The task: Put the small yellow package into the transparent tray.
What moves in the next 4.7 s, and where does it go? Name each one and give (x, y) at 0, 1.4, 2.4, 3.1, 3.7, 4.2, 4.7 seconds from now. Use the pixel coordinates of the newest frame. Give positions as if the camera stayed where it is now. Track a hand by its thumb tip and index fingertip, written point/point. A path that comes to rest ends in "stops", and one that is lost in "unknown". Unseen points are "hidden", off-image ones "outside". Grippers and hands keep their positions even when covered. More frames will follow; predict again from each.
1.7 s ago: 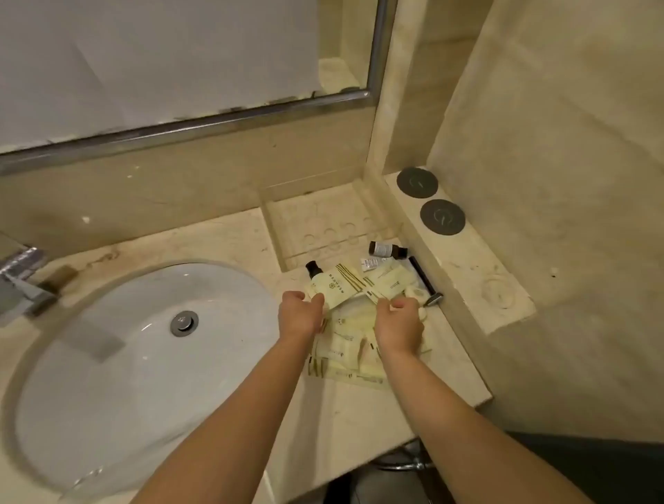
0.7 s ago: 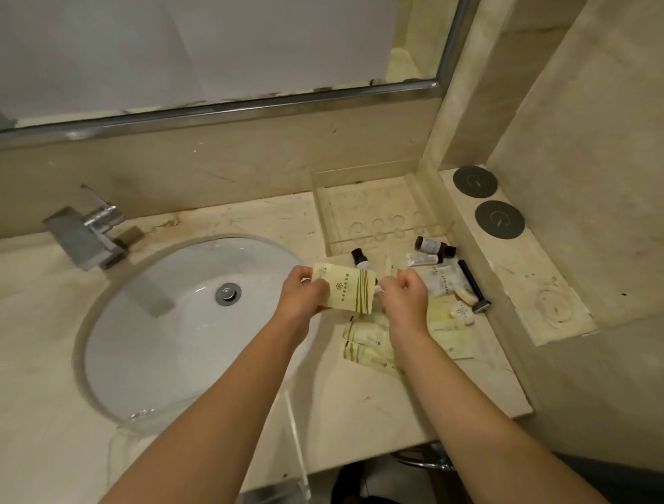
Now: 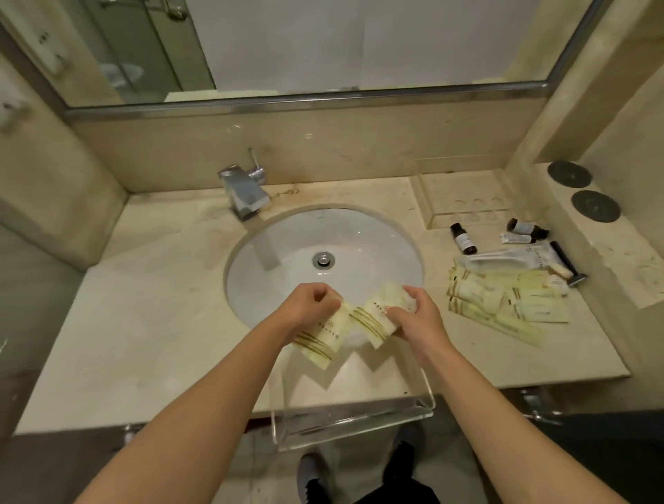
small yellow square packet: (324, 336) (316, 404) (325, 394) stops
small yellow square packet: (381, 314) (364, 390) (385, 388) stops
small yellow square packet: (477, 291) (477, 291) (477, 291) (487, 292) (463, 259) (371, 293) (337, 322)
small yellow square packet: (538, 307) (538, 307) (538, 307) (529, 305) (500, 269) (383, 262) (366, 287)
left hand: (336, 301)/(341, 306) (323, 411)/(316, 380) (420, 303)/(413, 303) (480, 292)/(457, 267) (438, 267)/(441, 259) (380, 297)/(390, 293) (339, 324)/(322, 295)
right hand: (388, 312)/(395, 292) (363, 396)/(380, 356) (473, 306)/(477, 315) (532, 297)/(557, 302) (529, 268)/(520, 262) (388, 276)/(382, 272) (357, 301)/(350, 293)

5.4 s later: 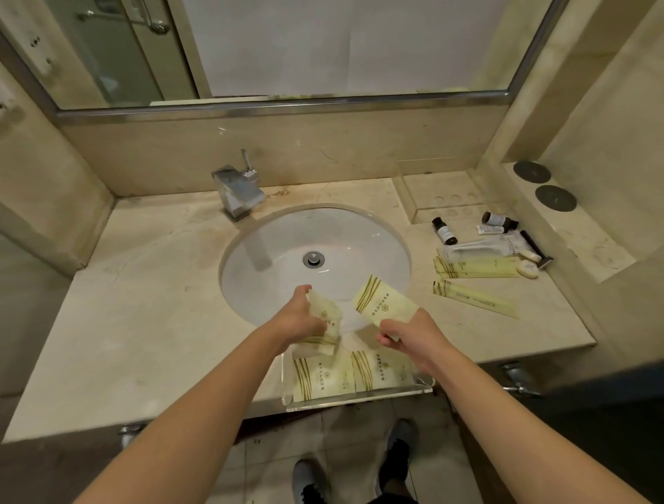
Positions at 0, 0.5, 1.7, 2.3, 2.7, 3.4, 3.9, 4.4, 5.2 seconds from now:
small yellow square packet: (324, 322) (325, 363) (326, 379) stops
small yellow square packet: (386, 303) (379, 353) (371, 370) (381, 373) stops
long yellow packet: (475, 298) (475, 298) (475, 298) (475, 298) (465, 293) (483, 263) (437, 275) (394, 290) (337, 303)
long yellow packet: (477, 268) (477, 268) (477, 268) (477, 268) (474, 270) (452, 256) (388, 282) (354, 304) (332, 325)
left hand: (326, 327)/(312, 286) (318, 349)/(335, 343) (328, 377)/(334, 350) (411, 289)/(410, 290) (442, 262)/(431, 259) (425, 241)/(428, 239) (375, 236)/(378, 243) (320, 268)/(327, 266) (305, 319)/(318, 304)
right hand: (380, 331)/(380, 311) (396, 348)/(392, 343) (369, 374)/(368, 341) (460, 306)/(461, 296) (476, 298)/(476, 281) (477, 270)/(485, 265) (431, 265)/(432, 265) (378, 286)/(378, 280) (348, 322)/(347, 304)

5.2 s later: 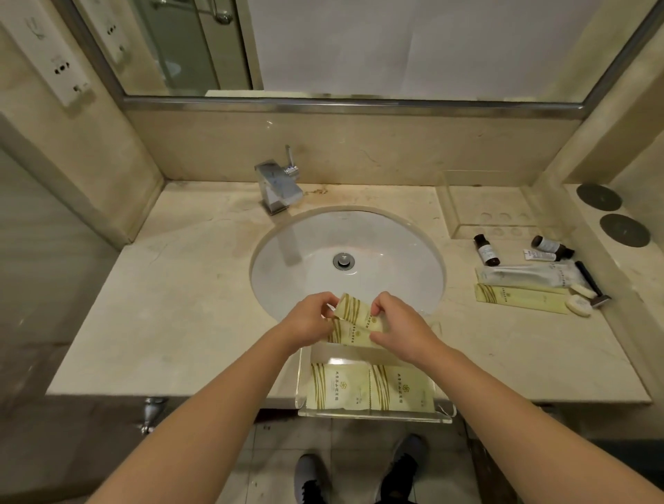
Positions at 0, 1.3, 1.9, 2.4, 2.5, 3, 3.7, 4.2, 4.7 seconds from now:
long yellow packet: (363, 313) (357, 336) (383, 336) stops
long yellow packet: (355, 335) (353, 356) (371, 357) stops
long yellow packet: (522, 298) (522, 298) (522, 298) (522, 298) (522, 298) (531, 299) (511, 299) (515, 295) (503, 296)
long yellow packet: hidden hidden hidden hidden hidden (553, 265) (553, 265) (540, 262) (529, 267)
left hand: (328, 324)/(343, 311) (318, 337)/(327, 319) (369, 300)/(371, 292) (482, 294)/(479, 290) (497, 293)/(492, 293) (507, 290)/(508, 284) (488, 258)/(471, 238) (491, 257)/(495, 252) (484, 268)/(483, 260)
right hand: (371, 335)/(373, 316) (373, 348)/(365, 331) (434, 324)/(428, 317) (533, 319)/(531, 316) (543, 315)/(541, 315) (550, 301)/(557, 303) (549, 306)/(554, 307) (558, 300)/(558, 302) (543, 299)/(538, 297)

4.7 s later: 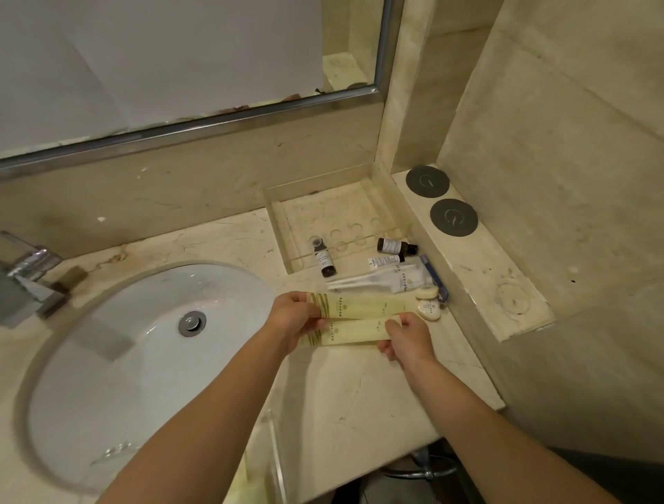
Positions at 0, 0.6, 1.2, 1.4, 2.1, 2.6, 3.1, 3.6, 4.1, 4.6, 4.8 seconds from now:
long yellow packet: (353, 331) (318, 338) (221, 422) (202, 443) (217, 451) (224, 457) (225, 462) stops
long yellow packet: (358, 304) (240, 341) (146, 447) (132, 459) (189, 453) (211, 438) (220, 441) stops
left hand: (318, 312)/(317, 302) (181, 370)/(191, 342) (62, 493)/(76, 462) outside/(53, 485) outside/(108, 500) outside/(127, 492) outside outside (190, 482)/(175, 485) (295, 360)/(295, 363) (341, 325)/(341, 328)
right hand: (390, 325)/(387, 322) (352, 338)/(341, 327) (256, 409)/(241, 403) (233, 442)/(219, 432) (234, 446)/(245, 429) outside/(243, 458) outside/(225, 500) outside/(213, 486) outside/(226, 474) (350, 361)/(350, 363) (398, 331)/(404, 323)

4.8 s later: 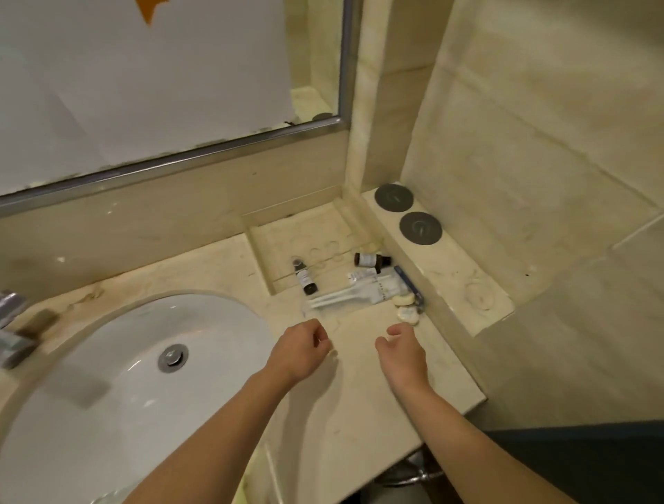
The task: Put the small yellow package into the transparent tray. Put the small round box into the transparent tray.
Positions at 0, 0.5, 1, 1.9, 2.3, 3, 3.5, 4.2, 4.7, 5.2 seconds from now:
small round white box: (404, 300) (406, 299) (389, 303) (215, 437) (196, 481) (219, 494) outside (247, 495) (258, 497) (258, 496)
small round white box: (408, 315) (414, 318) (398, 323) (258, 436) (243, 467) (250, 466) (248, 470) (252, 464) (246, 465) (246, 465)
left hand: (325, 340)/(325, 343) (401, 302)/(407, 289) (387, 305)/(387, 299) (197, 454)/(210, 428) outside/(196, 472) outside/(214, 481) outside/(220, 489) outside/(238, 484) (245, 500)/(228, 496) outside/(202, 487)
right hand: (379, 340)/(384, 332) (404, 319)/(407, 315) (391, 326)/(402, 326) (257, 446)/(246, 420) (234, 479)/(235, 440) (252, 478)/(249, 440) (244, 490)/(252, 439) (254, 482)/(253, 441) outside/(260, 473) outside/(256, 475)

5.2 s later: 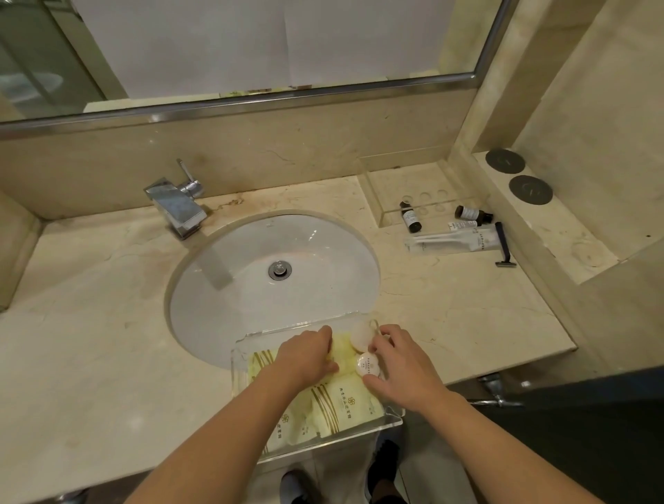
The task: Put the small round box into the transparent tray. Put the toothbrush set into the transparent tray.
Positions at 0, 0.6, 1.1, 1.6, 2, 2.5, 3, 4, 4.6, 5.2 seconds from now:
toothbrush set in clear wrapping: (453, 241) (453, 241) (458, 237) (461, 246) (444, 257) (370, 273) (338, 340) (318, 351) (314, 357) (313, 357)
left hand: (339, 361)/(326, 346) (386, 290)/(382, 291) (426, 237)/(418, 226) (440, 261)/(438, 250) (431, 270)/(429, 260) (346, 281)/(348, 287) (269, 342)/(276, 346) (249, 348)/(263, 342) (275, 356)/(282, 339) (272, 356)/(267, 358)
right hand: (363, 374)/(370, 347) (437, 301)/(436, 297) (470, 268)/(472, 266) (464, 251)/(458, 257) (450, 247)/(450, 246) (392, 254)/(383, 255) (392, 303)/(384, 306) (360, 344)/(363, 341) (342, 350)/(352, 328) (346, 350)/(355, 334)

